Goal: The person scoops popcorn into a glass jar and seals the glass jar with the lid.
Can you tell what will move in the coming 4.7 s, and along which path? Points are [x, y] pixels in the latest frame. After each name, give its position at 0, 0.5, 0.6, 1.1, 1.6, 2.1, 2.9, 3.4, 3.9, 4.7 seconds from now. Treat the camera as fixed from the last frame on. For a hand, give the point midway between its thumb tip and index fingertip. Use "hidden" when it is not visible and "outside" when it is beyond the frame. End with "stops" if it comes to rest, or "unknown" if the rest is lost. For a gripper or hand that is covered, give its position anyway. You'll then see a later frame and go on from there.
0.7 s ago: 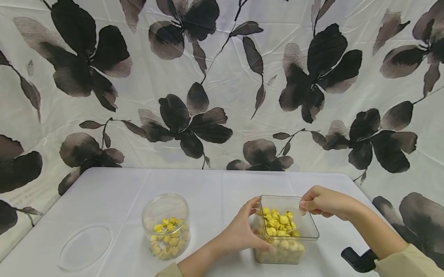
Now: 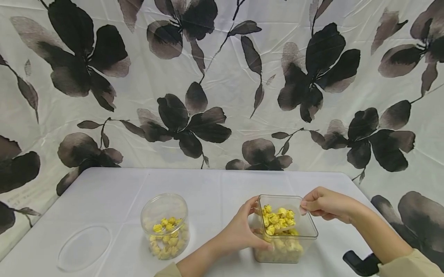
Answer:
right hand: [294, 209] [293, 212] [293, 212] [294, 212] [296, 213] [299, 211] [303, 212] [303, 213] [304, 213] [308, 212]

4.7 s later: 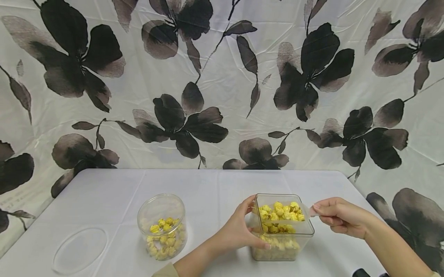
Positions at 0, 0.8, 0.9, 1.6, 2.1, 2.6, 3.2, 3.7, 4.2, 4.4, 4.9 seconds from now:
translucent plastic scoop: [288, 214] [287, 213] [287, 213] [289, 211] [288, 210] [288, 209] [286, 204] [279, 199] [269, 192] [261, 190] [242, 185]
right hand: [304, 211] [303, 210] [304, 210] [306, 208] [305, 207] [305, 206] [303, 202] [297, 197] [287, 189] [279, 188] [261, 184]

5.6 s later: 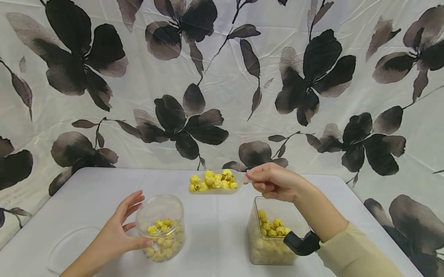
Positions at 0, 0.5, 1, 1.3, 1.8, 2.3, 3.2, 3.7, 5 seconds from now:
translucent plastic scoop: [219, 183] [200, 188] [185, 197] [179, 202] [172, 204] [170, 205] [177, 198] [190, 189] [241, 182]
right hand: [240, 180] [220, 182] [204, 190] [198, 194] [188, 194] [188, 193] [195, 188] [211, 180] [259, 176]

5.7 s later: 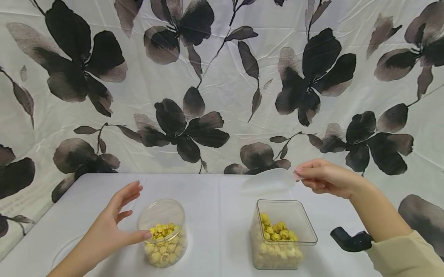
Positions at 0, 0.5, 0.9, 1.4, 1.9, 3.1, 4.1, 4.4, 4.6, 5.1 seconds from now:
translucent plastic scoop: [271, 182] [289, 184] [294, 189] [301, 199] [291, 214] [287, 223] [284, 222] [285, 220] stops
left hand: [142, 204] [181, 193] [214, 203] [241, 221] [257, 223] stops
right hand: [290, 177] [305, 178] [310, 181] [308, 189] [290, 207] [285, 214] stops

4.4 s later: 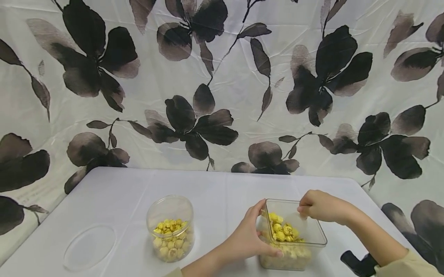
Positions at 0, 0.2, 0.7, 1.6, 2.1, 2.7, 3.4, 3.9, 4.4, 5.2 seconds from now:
translucent plastic scoop: [294, 221] [294, 221] [297, 222] [294, 225] [294, 225] [294, 224] [298, 225] [292, 228] stops
right hand: [292, 213] [293, 213] [294, 213] [294, 217] [293, 216] [293, 215] [301, 214] [295, 220] stops

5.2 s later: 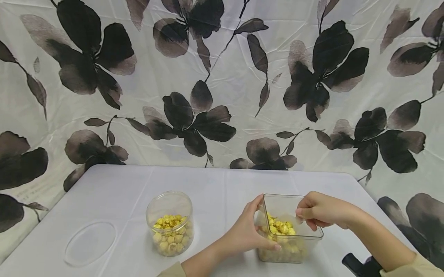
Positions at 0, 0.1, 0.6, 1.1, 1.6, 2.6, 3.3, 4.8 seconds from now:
right hand: [293, 218] [293, 217] [295, 217] [294, 215] [295, 216] [300, 217] [299, 218] [304, 213]

